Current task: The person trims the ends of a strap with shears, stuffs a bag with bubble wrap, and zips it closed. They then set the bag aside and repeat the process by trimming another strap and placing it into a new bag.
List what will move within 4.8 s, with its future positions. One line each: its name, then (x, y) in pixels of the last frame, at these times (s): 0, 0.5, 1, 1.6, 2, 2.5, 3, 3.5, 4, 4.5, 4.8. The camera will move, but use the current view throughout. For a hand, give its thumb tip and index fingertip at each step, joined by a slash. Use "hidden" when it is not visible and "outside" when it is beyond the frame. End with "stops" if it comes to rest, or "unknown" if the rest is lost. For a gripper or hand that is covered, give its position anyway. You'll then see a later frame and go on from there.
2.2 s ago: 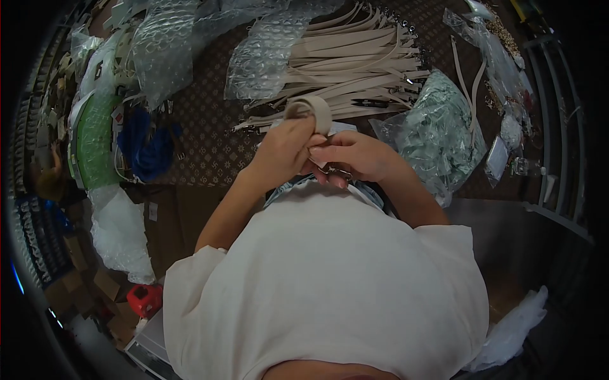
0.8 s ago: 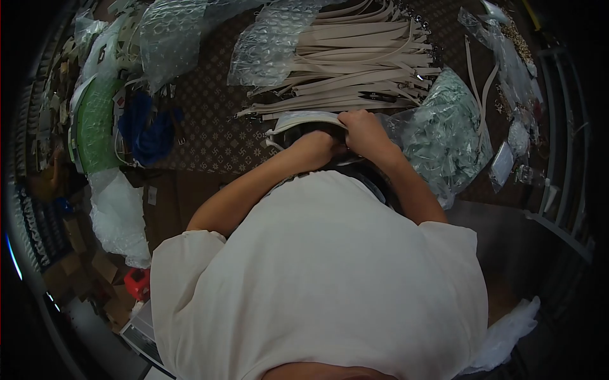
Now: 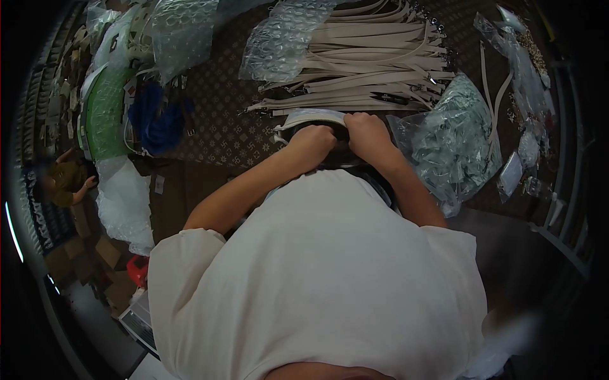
pale blue patterned zip bag: (314, 124) (325, 137) (339, 132) (348, 134) (311, 139) (315, 123) (292, 104) (205, 213) hidden hidden hidden
left hand: (328, 147)/(327, 148) (281, 137)/(282, 129) (275, 147)/(275, 145) (277, 156)/(273, 158) (264, 167)/(257, 170) (312, 135)/(308, 105) (284, 129)/(275, 109) (206, 227)/(217, 217) (220, 10)/(221, 5) outside outside
right hand: (356, 133)/(352, 128) (353, 123)/(351, 118) (283, 152)/(285, 146) (305, 146)/(306, 135) (354, 118)/(359, 112) (333, 107)/(344, 89) (302, 107)/(312, 87) (290, 120)/(297, 103) (317, 106)/(311, 94) stops

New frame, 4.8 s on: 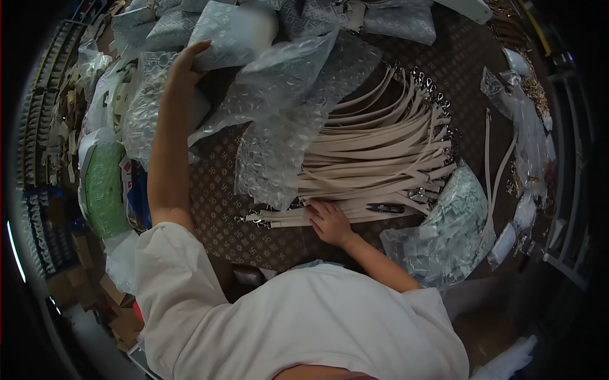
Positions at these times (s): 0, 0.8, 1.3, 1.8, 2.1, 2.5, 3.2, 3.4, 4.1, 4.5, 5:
pale blue patterned zip bag: (233, 36) (331, 300) (336, 314) (316, 308) (310, 299) (291, 316) (296, 377) stops
clear bubble wrap sheet: (285, 138) (285, 138) (285, 138) (285, 138) (285, 138) (285, 138) (244, 196) (278, 227) (280, 204) (286, 208) (312, 255)
left hand: (210, 37)/(210, 43) (281, 244)/(291, 241) (284, 276)/(295, 272) (312, 292)/(307, 283) (318, 294)/(301, 287) (309, 299)/(299, 290) (248, 279)/(209, 248) (269, 293)/(262, 252) (233, 269)/(207, 237) (241, 261)/(200, 239) (272, 323)/(270, 304)
right hand: (314, 222)/(308, 211) (372, 267)/(353, 256) (457, 268)/(459, 264) (444, 261)/(450, 259) (445, 267)/(453, 261) (313, 297)/(307, 294) (267, 304)/(276, 299) (290, 310)/(299, 305) (356, 272)/(351, 217) (328, 295)/(355, 226) (335, 313)/(334, 302)

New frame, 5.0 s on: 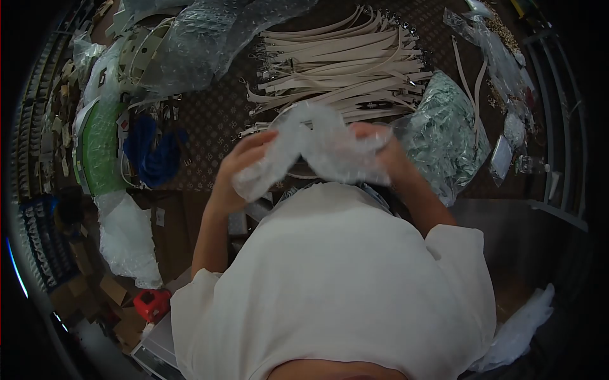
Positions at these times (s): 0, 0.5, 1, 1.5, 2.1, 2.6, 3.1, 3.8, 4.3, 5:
pale blue patterned zip bag: (304, 169) (323, 148) (338, 131) (312, 142) (313, 144) (315, 153) (317, 157) stops
clear bubble wrap sheet: (312, 144) (308, 156) (304, 157) (310, 147) (314, 151) hidden hidden hidden hidden hidden
beige strap with metal clasps: hidden hidden hidden (316, 118) (316, 118) (316, 118) (299, 117) (338, 141) (262, 96) (304, 171)
left hand: (274, 181)/(272, 145) (281, 167)/(291, 154) (282, 169)/(293, 148) (282, 167)/(290, 155) (300, 169)/(302, 157) (321, 175)/(314, 178) (302, 112)/(302, 102) (281, 175)/(294, 180) (158, 119)/(159, 90) (225, 171)/(251, 193)
right hand: (346, 159)/(343, 145) (333, 162)/(332, 162) (344, 166)/(325, 152) (337, 158)/(333, 148) (331, 170)/(341, 163) (323, 130)/(320, 119) (317, 117)/(317, 115) (401, 90)/(405, 93) (342, 144)/(348, 154) (380, 180)/(371, 193)

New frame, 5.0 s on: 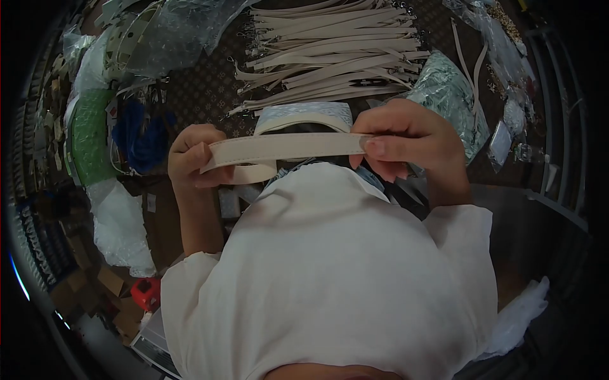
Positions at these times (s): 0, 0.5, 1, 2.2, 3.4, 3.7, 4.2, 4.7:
pale blue patterned zip bag: (304, 123) (304, 123) (304, 123) (298, 118) (264, 121) (223, 147) (232, 163) (232, 158)
beige strap with metal clasps: (285, 147) (264, 110) (288, 107) hidden (269, 124) (230, 151) hidden hidden
left hand: (198, 150)/(228, 173) (193, 107)/(231, 134) (258, 106)/(296, 91) (310, 142)/(314, 135) (267, 147)/(266, 156) (266, 172)/(276, 186) (264, 206)/(275, 218) (207, 153)/(230, 134)
right hand: (369, 157)/(359, 173) (316, 114)/(307, 116) (313, 104)/(299, 104) (331, 115)/(327, 111) (305, 129)/(315, 135) (264, 172)/(270, 174) (217, 109)/(222, 99) (212, 138)/(212, 118)

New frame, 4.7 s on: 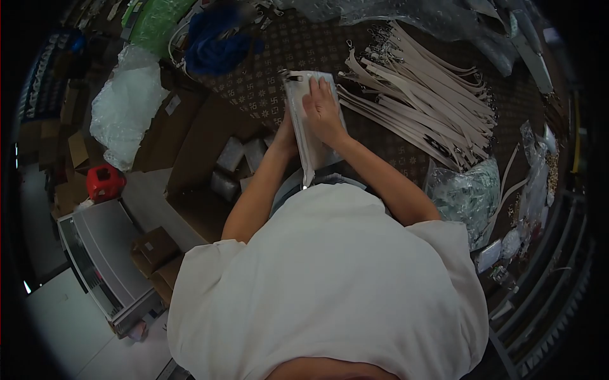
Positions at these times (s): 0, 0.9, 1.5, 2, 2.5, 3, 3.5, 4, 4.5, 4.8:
pale blue patterned zip bag: (312, 122) (218, 158) hidden hidden hidden hidden hidden hidden hidden hidden
pale blue patterned zip bag: hidden outside outside outside outside (410, 7) outside (371, 140) (402, 170) (394, 152)
left hand: (288, 100)/(314, 101) (198, 183)/(206, 176) outside outside outside (386, 14)/outside outside (354, 111)/(353, 108) (403, 159)/(407, 151) (388, 131)/(402, 131)
right hand: (312, 93)/(316, 77) (289, 101)/(294, 76) (397, 85)/(409, 73) (398, 85)/(410, 72) (406, 99)/(423, 89) (446, 218)/(450, 215) (458, 214)/(461, 220) (452, 211)/(454, 213) (466, 216)/(468, 216) (480, 210)/(483, 207)

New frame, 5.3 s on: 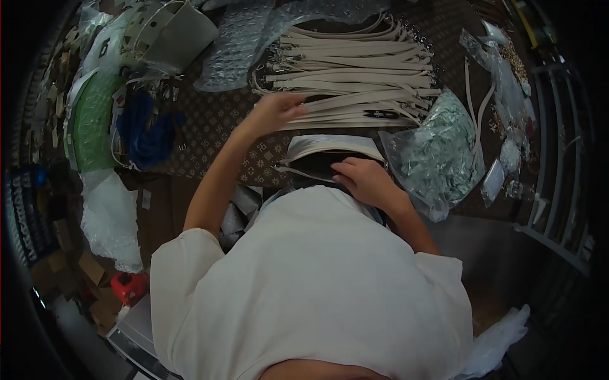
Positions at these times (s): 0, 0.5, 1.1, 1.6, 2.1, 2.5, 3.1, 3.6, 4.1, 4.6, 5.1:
pale blue patterned zip bag: (331, 157) (334, 160) (334, 160) (334, 160) (334, 160) (334, 160) (334, 160) (334, 160) (340, 135) (323, 139) (313, 146)
clear bubble wrap sheet: (233, 49) (252, 32) (256, 84) (278, 110) (286, 110) (313, 124) (371, 169) (343, 180) (348, 174) (326, 172) (318, 173)
left hand: (303, 117)/(303, 101) (229, 92)/(234, 77) (288, 128)/(288, 88) (249, 97)/(239, 62) (233, 96)/(220, 71) (228, 95)/(219, 60) (320, 188)/(324, 166) (317, 164)/(325, 150) (326, 175)/(332, 157) (298, 189)/(305, 168) (291, 191)/(307, 171)
right hand: (339, 178)/(336, 167) (351, 109)/(348, 83) (278, 80)/(273, 56) (334, 104)/(330, 65) (335, 126)/(345, 100) (409, 90)/(365, 57) (386, 177)/(384, 157) (361, 172)/(351, 165) (371, 171)/(356, 162) (346, 180)/(338, 166) (338, 169)/(334, 166)

